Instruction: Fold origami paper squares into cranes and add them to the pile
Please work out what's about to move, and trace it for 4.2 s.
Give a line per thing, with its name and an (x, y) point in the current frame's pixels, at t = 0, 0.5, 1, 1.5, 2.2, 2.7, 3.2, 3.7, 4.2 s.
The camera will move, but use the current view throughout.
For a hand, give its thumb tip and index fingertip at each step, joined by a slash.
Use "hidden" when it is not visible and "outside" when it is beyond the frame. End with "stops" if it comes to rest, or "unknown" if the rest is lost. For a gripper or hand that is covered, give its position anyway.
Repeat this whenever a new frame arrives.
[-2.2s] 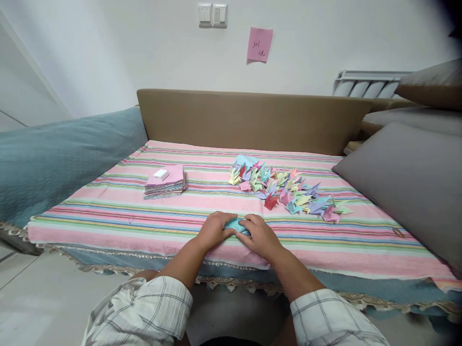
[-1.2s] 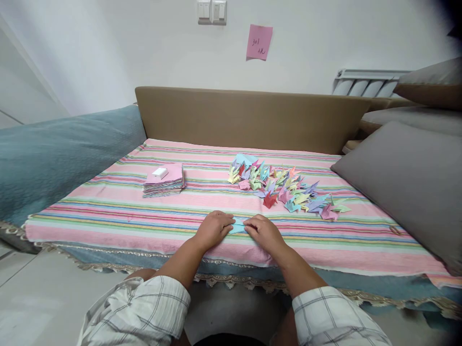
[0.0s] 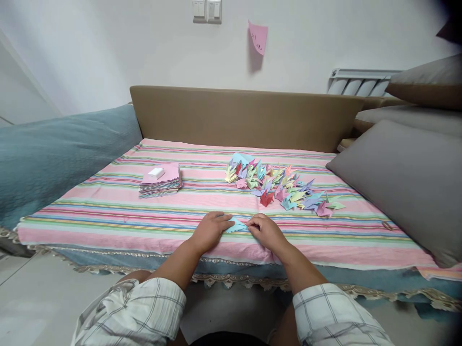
light blue origami paper: (238, 225) (228, 225) (225, 223) (224, 223) (237, 223) (239, 225) (232, 223) stops
left hand: (227, 227)/(237, 224) (225, 226)/(231, 216) (220, 225)/(220, 218) (212, 221)/(212, 222) (229, 253)/(236, 225) (228, 253)/(236, 226) (230, 250)/(235, 224) (220, 252)/(229, 221) (217, 257)/(229, 226)
right hand: (251, 227)/(246, 227) (231, 253)/(229, 224) (232, 249)/(228, 225) unknown

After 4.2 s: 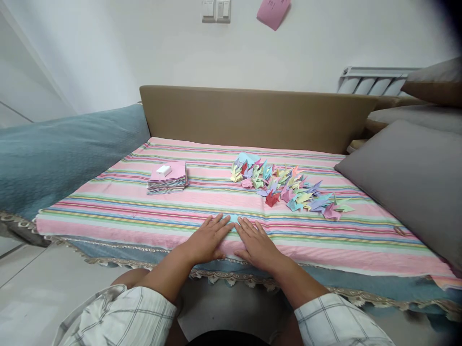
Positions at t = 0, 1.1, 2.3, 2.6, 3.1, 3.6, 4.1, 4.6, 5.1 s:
left hand: (221, 254)/(234, 224) (230, 230)/(229, 229) (231, 227)/(225, 228) (231, 225)/(224, 228) (228, 224)/(226, 224) (227, 225)/(235, 226) (235, 236)/(234, 229) (229, 225)/(231, 225) (233, 227)/(234, 222)
right hand: (235, 251)/(234, 225) (238, 233)/(238, 231) (238, 227)/(239, 230) (239, 225)/(240, 229) (242, 226)/(239, 225) (245, 227)/(236, 227) stops

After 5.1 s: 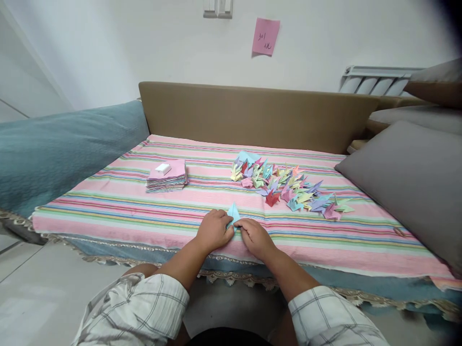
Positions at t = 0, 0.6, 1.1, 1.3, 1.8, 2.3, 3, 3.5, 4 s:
light blue origami paper: (234, 216) (237, 220) (236, 223) (236, 223) stops
left hand: (233, 227)/(234, 222) (236, 237)/(234, 226) (230, 227)/(235, 224) (230, 228)/(235, 226) (232, 232)/(233, 227) (232, 230)/(232, 229) (230, 226)/(230, 227) stops

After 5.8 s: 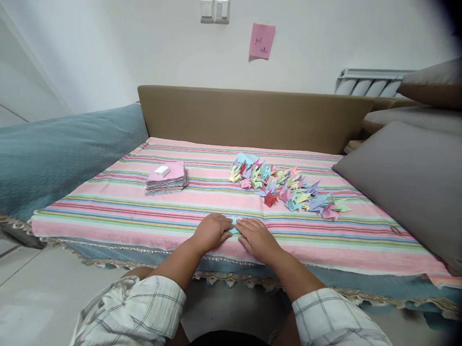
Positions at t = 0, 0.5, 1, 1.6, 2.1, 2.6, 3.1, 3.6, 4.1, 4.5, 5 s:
left hand: (232, 234)/(235, 229) (234, 223)/(233, 225) (232, 226)/(235, 223) (232, 225)/(235, 219) (231, 225)/(235, 220) (238, 254)/(240, 224) (237, 249)/(241, 223) (237, 230)/(237, 227) (237, 228)/(236, 227) (237, 225)/(234, 226) (236, 224)/(231, 226)
right hand: (240, 238)/(233, 226) (237, 229)/(235, 224) (240, 224)/(236, 222) (240, 224)/(237, 222) (241, 223)/(241, 224) (243, 217)/(243, 219) (244, 228)/(240, 224) (244, 230)/(242, 226) (244, 229)/(243, 228) (244, 227)/(243, 228) (243, 223)/(244, 227)

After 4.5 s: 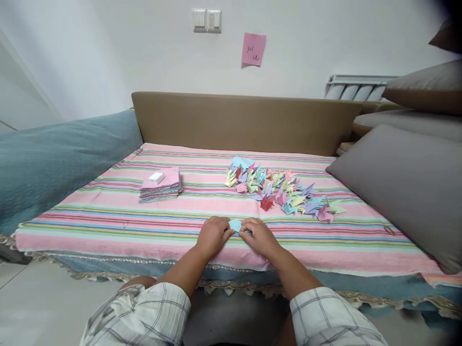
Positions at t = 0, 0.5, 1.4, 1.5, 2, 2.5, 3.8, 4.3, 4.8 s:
left hand: (234, 232)/(231, 232) (233, 230)/(228, 232) (236, 238)/(240, 235) (239, 244)/(244, 238) (238, 240)/(239, 231) (244, 244)/(241, 230) (230, 233)/(235, 231) (233, 233)/(234, 231) (231, 229)/(232, 225)

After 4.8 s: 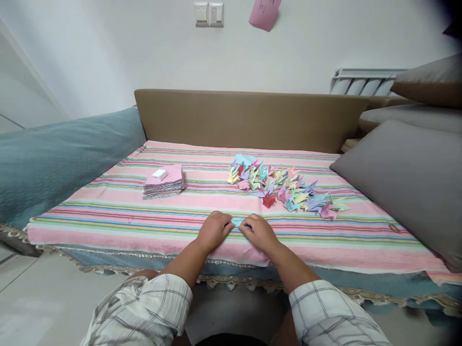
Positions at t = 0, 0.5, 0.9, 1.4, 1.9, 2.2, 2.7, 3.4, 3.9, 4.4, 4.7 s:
left hand: (234, 225)/(235, 221) (233, 224)/(232, 224) (235, 228)/(232, 225) (234, 226)/(234, 227) (235, 225)/(231, 228) (233, 224)/(230, 228) (230, 224)/(234, 217) (234, 228)/(240, 226) (231, 232)/(241, 228) (221, 230)/(229, 226) (222, 224)/(231, 217)
right hand: (241, 226)/(241, 229) (241, 224)/(243, 228) (241, 227)/(242, 229) (240, 227)/(242, 229) (240, 225)/(242, 228) (240, 225)/(243, 228) (243, 225)/(241, 221) (243, 225)/(236, 220) (251, 223)/(243, 216) (234, 250)/(233, 221) (234, 251)/(233, 221)

